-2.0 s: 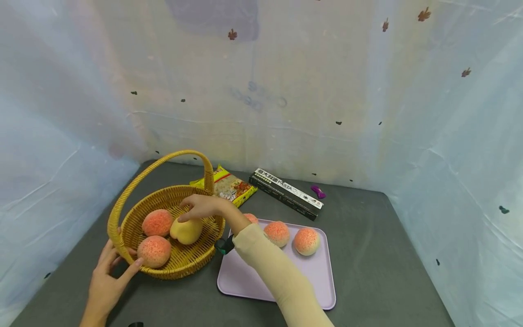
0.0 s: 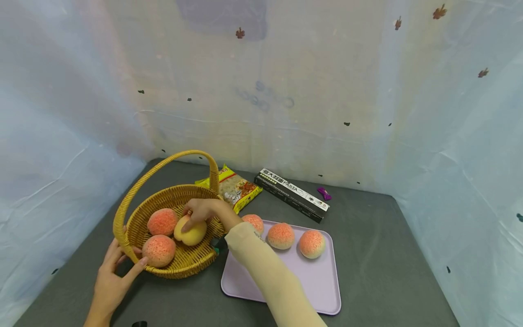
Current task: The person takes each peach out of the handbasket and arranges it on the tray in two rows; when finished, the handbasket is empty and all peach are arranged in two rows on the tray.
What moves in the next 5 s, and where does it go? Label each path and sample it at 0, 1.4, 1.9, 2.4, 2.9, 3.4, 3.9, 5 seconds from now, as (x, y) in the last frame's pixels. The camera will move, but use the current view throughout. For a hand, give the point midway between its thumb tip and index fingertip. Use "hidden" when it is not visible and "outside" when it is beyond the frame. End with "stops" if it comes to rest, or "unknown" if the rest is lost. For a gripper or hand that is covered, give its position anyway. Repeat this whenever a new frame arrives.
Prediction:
smooth yellow peach with red blush: (190, 231) (215, 230) (240, 248) (244, 266) (245, 271) (244, 272) (246, 277) (246, 277)
right hand: (176, 225) (204, 226) (230, 248) (235, 268) (235, 274) (233, 276) (229, 262) (182, 228)

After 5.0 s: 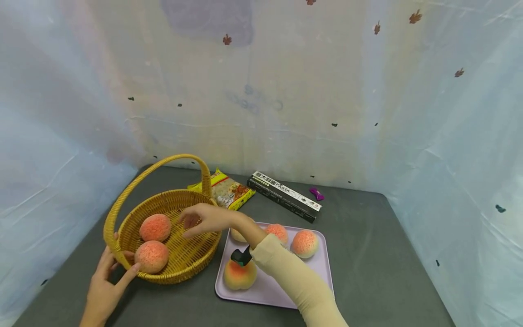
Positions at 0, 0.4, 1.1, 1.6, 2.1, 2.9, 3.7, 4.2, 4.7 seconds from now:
speckled pink peach: (151, 257) (151, 257) (152, 258) (161, 260) (165, 261) (161, 243) (188, 228) (225, 234) (259, 243)
left hand: (131, 258) (123, 249) (124, 250) (131, 254) (128, 251) (124, 249) stops
right hand: (175, 232) (151, 242) (139, 260) (143, 264) (148, 270) (147, 245) (177, 227) (214, 232) (249, 241)

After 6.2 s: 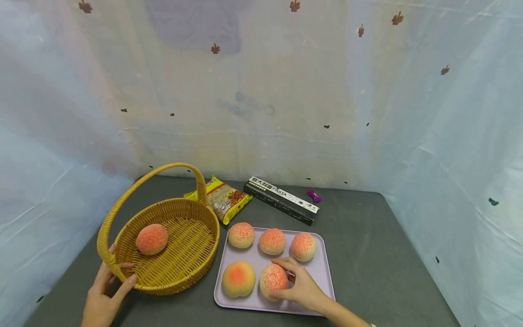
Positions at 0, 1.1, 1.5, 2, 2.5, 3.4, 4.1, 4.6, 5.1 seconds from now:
right hand: (267, 279) (266, 277) (267, 273) (238, 227) (184, 210) (145, 211) (143, 237) (141, 246) (145, 242)

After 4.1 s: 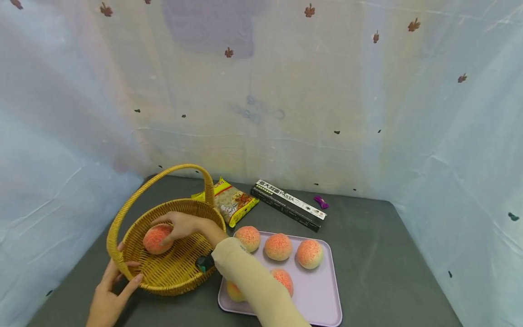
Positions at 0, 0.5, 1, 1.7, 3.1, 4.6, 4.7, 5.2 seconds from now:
speckled pink peach: (159, 239) (158, 240) (160, 240) (166, 249) (171, 241) (320, 286) (320, 290) (312, 293)
right hand: (150, 236) (148, 244) (152, 241) (153, 240) (161, 241) (315, 284) (315, 289) (309, 291)

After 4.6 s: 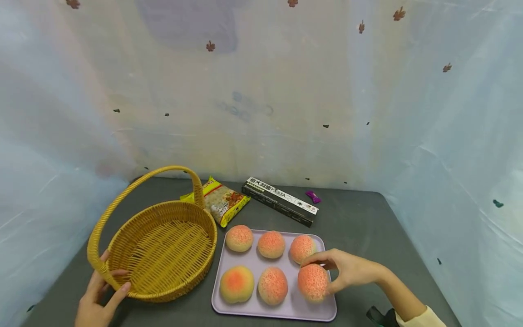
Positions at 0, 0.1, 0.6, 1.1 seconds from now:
speckled pink peach: (314, 282) (314, 287) (307, 290) (305, 290)
right hand: (309, 281) (309, 286) (303, 289) (302, 289)

